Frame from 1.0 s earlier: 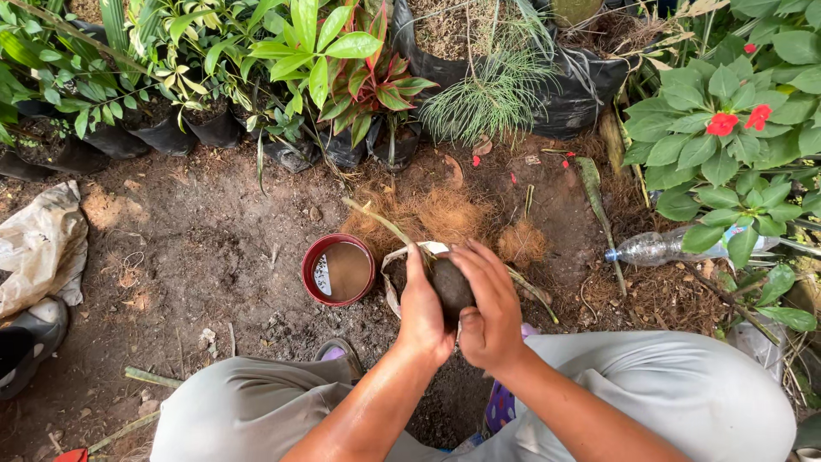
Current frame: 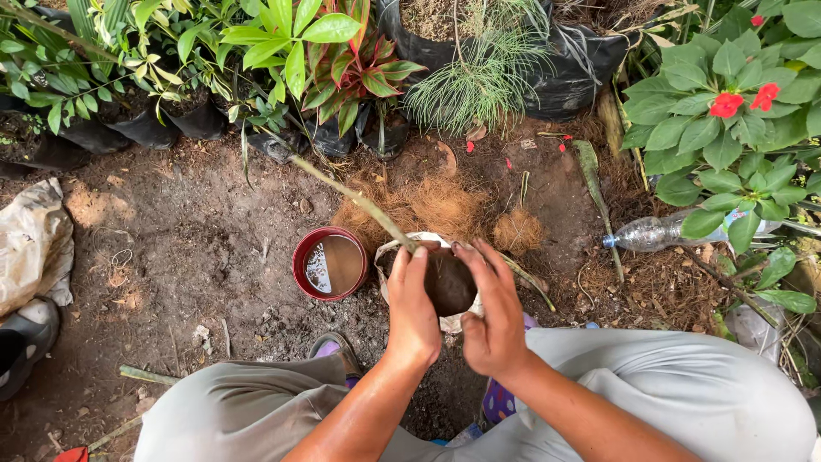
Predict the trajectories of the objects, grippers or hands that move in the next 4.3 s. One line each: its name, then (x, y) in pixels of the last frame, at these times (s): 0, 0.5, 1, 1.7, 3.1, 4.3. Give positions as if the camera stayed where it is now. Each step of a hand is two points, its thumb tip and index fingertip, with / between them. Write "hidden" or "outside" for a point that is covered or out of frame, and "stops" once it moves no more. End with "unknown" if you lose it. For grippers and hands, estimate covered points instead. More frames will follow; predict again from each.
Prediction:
soil ball with snake plant leaf: (448, 281) (448, 275) (448, 271) (458, 271) (477, 285) (468, 302)
left hand: (418, 252)/(434, 247) (463, 268)/(442, 239) (452, 265)/(439, 241) (470, 278)/(443, 239) (482, 284)/(451, 242) (469, 300)/(481, 281)
right hand: (466, 309)/(472, 254) (476, 282)/(489, 233) (472, 277)/(470, 243) (491, 255)/(461, 245) (495, 240)/(463, 261) (484, 268)/(463, 282)

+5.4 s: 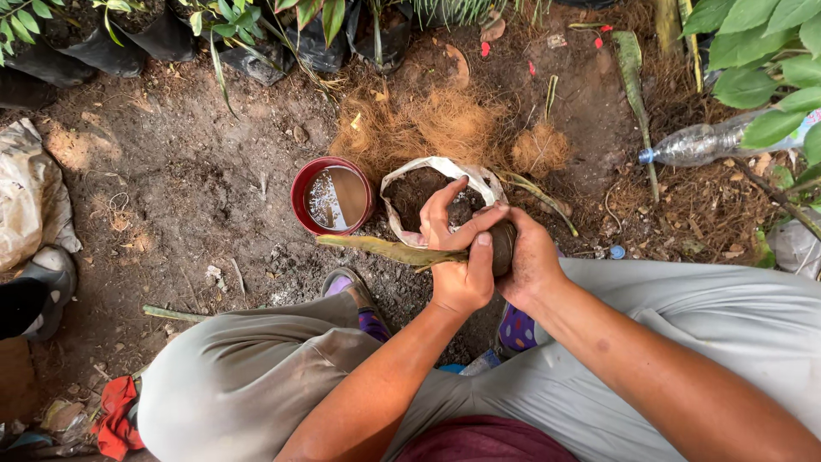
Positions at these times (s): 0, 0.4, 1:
soil ball with snake plant leaf: (491, 246) (470, 223) (491, 233)
left hand: (487, 236)/(501, 210) (437, 199)/(458, 187) (490, 221)/(491, 198)
right hand: (506, 206)/(490, 213) (506, 197)/(483, 190) (512, 181)/(494, 189)

